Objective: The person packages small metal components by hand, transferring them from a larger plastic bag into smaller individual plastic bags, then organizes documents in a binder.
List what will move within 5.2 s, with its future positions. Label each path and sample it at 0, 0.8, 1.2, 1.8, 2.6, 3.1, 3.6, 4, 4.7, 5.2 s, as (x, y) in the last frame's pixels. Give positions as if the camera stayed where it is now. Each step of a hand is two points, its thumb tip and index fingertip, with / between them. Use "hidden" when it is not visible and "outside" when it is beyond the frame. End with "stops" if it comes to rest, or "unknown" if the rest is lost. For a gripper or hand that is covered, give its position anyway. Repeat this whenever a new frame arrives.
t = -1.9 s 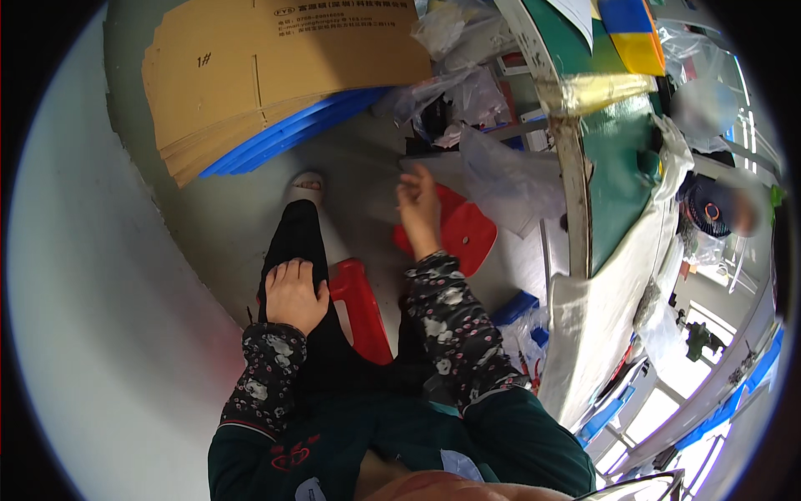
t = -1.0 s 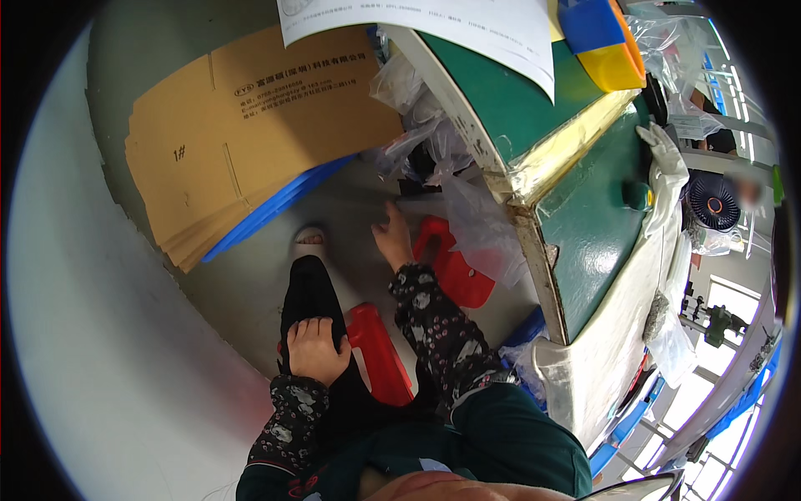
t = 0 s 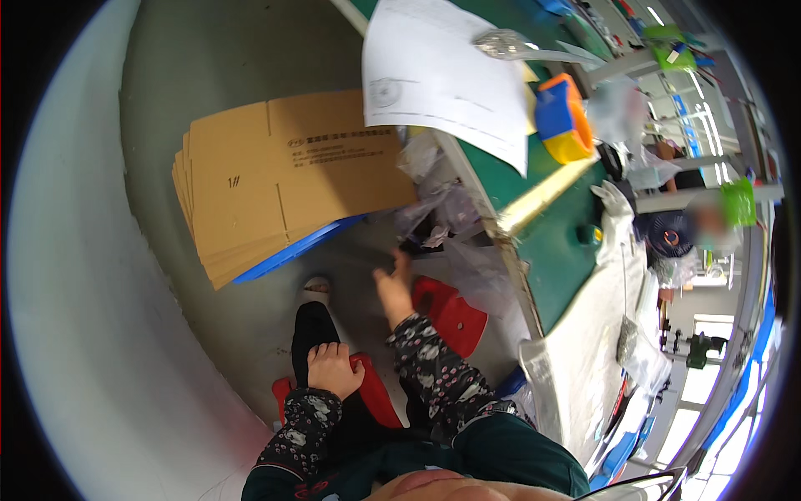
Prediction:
large empty clear plastic bag: hidden hidden hidden (693, 375) (657, 345) (659, 350) (687, 415) (619, 431) (591, 404) (588, 409)
left hand: (355, 363)/(342, 353) (396, 364)/(398, 350) (604, 281)/(623, 257) (576, 380)/(599, 354) (572, 372)/(587, 337) (574, 372)/(591, 339) (590, 373)/(614, 351) (612, 448)/(608, 413) (625, 393)/(625, 379) (564, 450)/(605, 429)
right hand: (373, 274)/(390, 252) (549, 462)/(567, 442) (629, 392)/(645, 370) (663, 378)/(677, 370) (647, 346)/(646, 348) (662, 358)/(662, 360) (695, 460)/(693, 458) (638, 489)/(638, 487) (595, 467)/(600, 456) (607, 459)/(610, 451)

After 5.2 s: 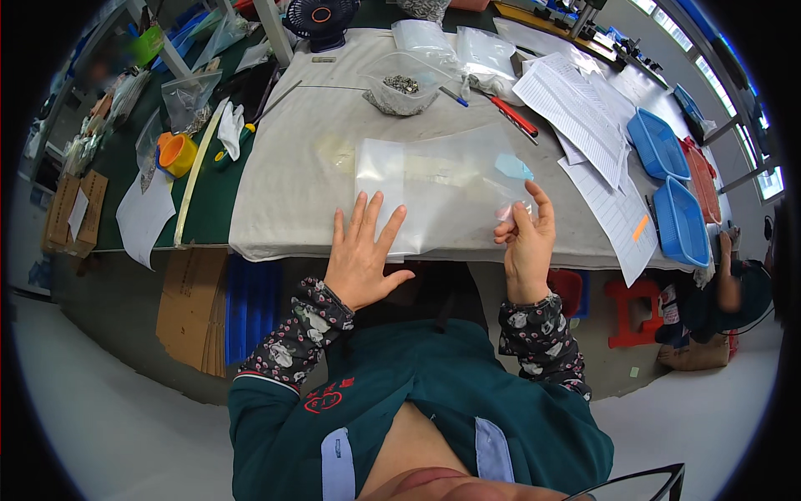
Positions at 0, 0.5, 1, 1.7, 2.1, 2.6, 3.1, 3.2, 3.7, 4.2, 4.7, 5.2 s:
large empty clear plastic bag: (441, 188) (386, 179) (401, 185) (405, 193) stops
small metal component: hidden hidden hidden hidden hidden hidden (401, 90) (398, 94) (370, 63) (228, 76) (153, 248) hidden
left hand: (405, 266)/(400, 202) (286, 208)/(303, 180) (309, 221)/(322, 188) (396, 82)/(417, 73) (404, 91)/(397, 92) (401, 92)/(401, 90) (397, 93)/(396, 96) (393, 94)/(396, 97) (364, 60)/(374, 64) (223, 72)/(240, 63) (147, 257)/(157, 247) (206, 472)/(206, 469)
right hand: (521, 203)/(525, 187) (513, 213)/(505, 202) (515, 207)/(521, 190) (536, 206)/(539, 190) (540, 206)/(541, 201) (540, 204)/(540, 202) (535, 205)/(535, 203) (535, 204)/(535, 202) (528, 194)/(529, 193) (524, 198)/(524, 196) (388, 188)/(382, 183) (202, 267)/(171, 239)

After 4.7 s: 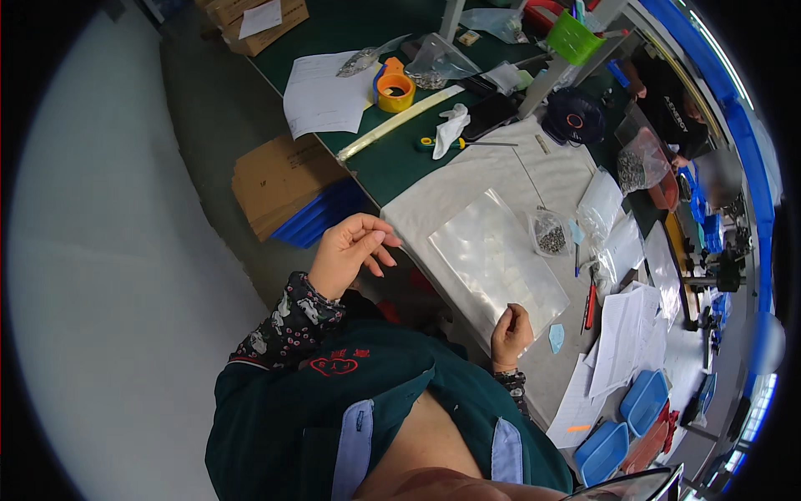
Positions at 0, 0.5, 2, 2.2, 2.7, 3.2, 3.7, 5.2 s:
left hand: (377, 235)/(385, 232) (217, 311)/(218, 308) (169, 135)/(170, 132) (161, 112)/(162, 110) (168, 95)/(168, 94) (163, 82)/(164, 83) (161, 47)/(162, 47) (179, 21)/(179, 21)
right hand: (507, 309)/(507, 305) (353, 195)/(352, 159) (190, 101)/(193, 97) (141, 59)/(139, 53) (143, 17)/(142, 15) (154, 15)/(155, 14) (177, 17)/(178, 17) (212, 0)/(214, 1)

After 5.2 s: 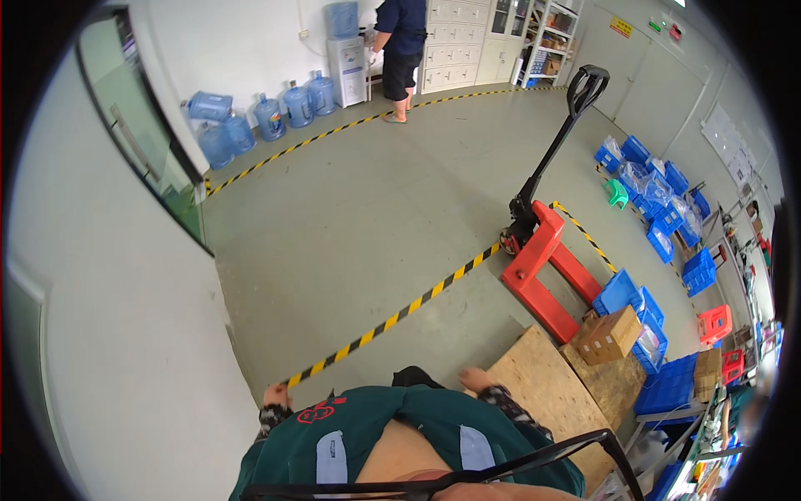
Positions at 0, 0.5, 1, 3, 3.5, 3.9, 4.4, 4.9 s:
left hand: (283, 387)/(284, 388) (350, 231)/(351, 232) (408, 148)/(407, 148) (671, 204)/(671, 204) (679, 243)/(677, 243) (724, 276)/(723, 277) (728, 301)/(727, 302) (746, 323)/(745, 323)
right hand: (458, 377)/(459, 376) (480, 267)/(481, 269) (499, 170)/(499, 173) (658, 250)/(659, 255) (717, 289)/(717, 291) (703, 323)/(701, 326) (738, 357)/(736, 359) (735, 368)/(733, 370)

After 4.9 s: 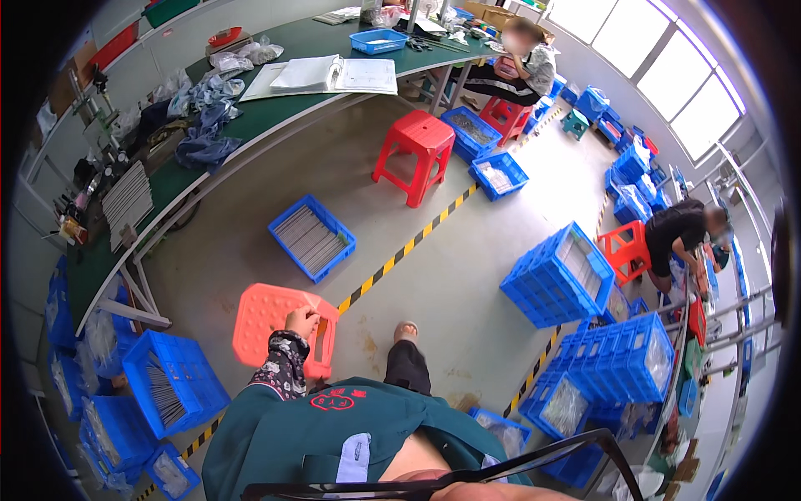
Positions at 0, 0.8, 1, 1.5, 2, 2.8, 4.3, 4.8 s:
left hand: (316, 315)/(318, 315) (332, 192)/(333, 195) (338, 147)/(339, 149) (338, 136)/(339, 137) (326, 87)/(325, 87) (308, 92)/(307, 92) (293, 129)/(290, 129) (290, 108)/(289, 109)
right hand: (455, 412)/(455, 410) (469, 28)/(467, 21) (453, 17)/(448, 11) (425, 2)/outside (393, 40)/(393, 40) (388, 38)/(391, 38) outside outside

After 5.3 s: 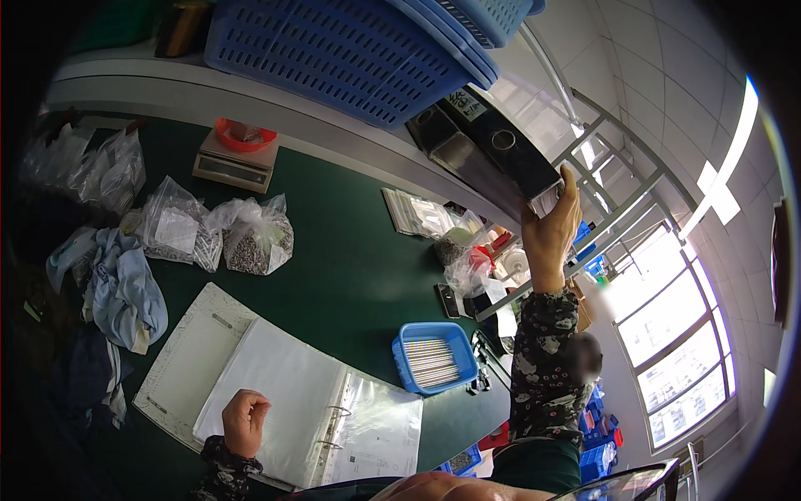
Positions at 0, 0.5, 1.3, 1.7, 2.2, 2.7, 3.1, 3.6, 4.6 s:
thick black ring binder: (458, 153) (458, 153) (450, 152) (441, 156) (459, 186) (482, 173) (462, 218) (450, 210) (287, 440)
black binder with spine label: (501, 140) (510, 146) (551, 148) (583, 174) (556, 185) (615, 271) (615, 271) (615, 271) hidden
left hand: (268, 404)/(262, 404) (348, 346)/(334, 340) (458, 174)/(457, 167) (502, 246)/(501, 244) (513, 300)/(512, 298) (566, 273)/(568, 281) (564, 377)/(571, 385) (534, 391)/(543, 397) outside
right hand: (527, 200)/(565, 166) (533, 212)/(576, 178) (547, 172)/(575, 153) (556, 166)/(586, 146) (547, 210)/(573, 181) (572, 267)/(598, 254) (575, 335)/(605, 321) (589, 306)/(559, 277) outside/(408, 468)

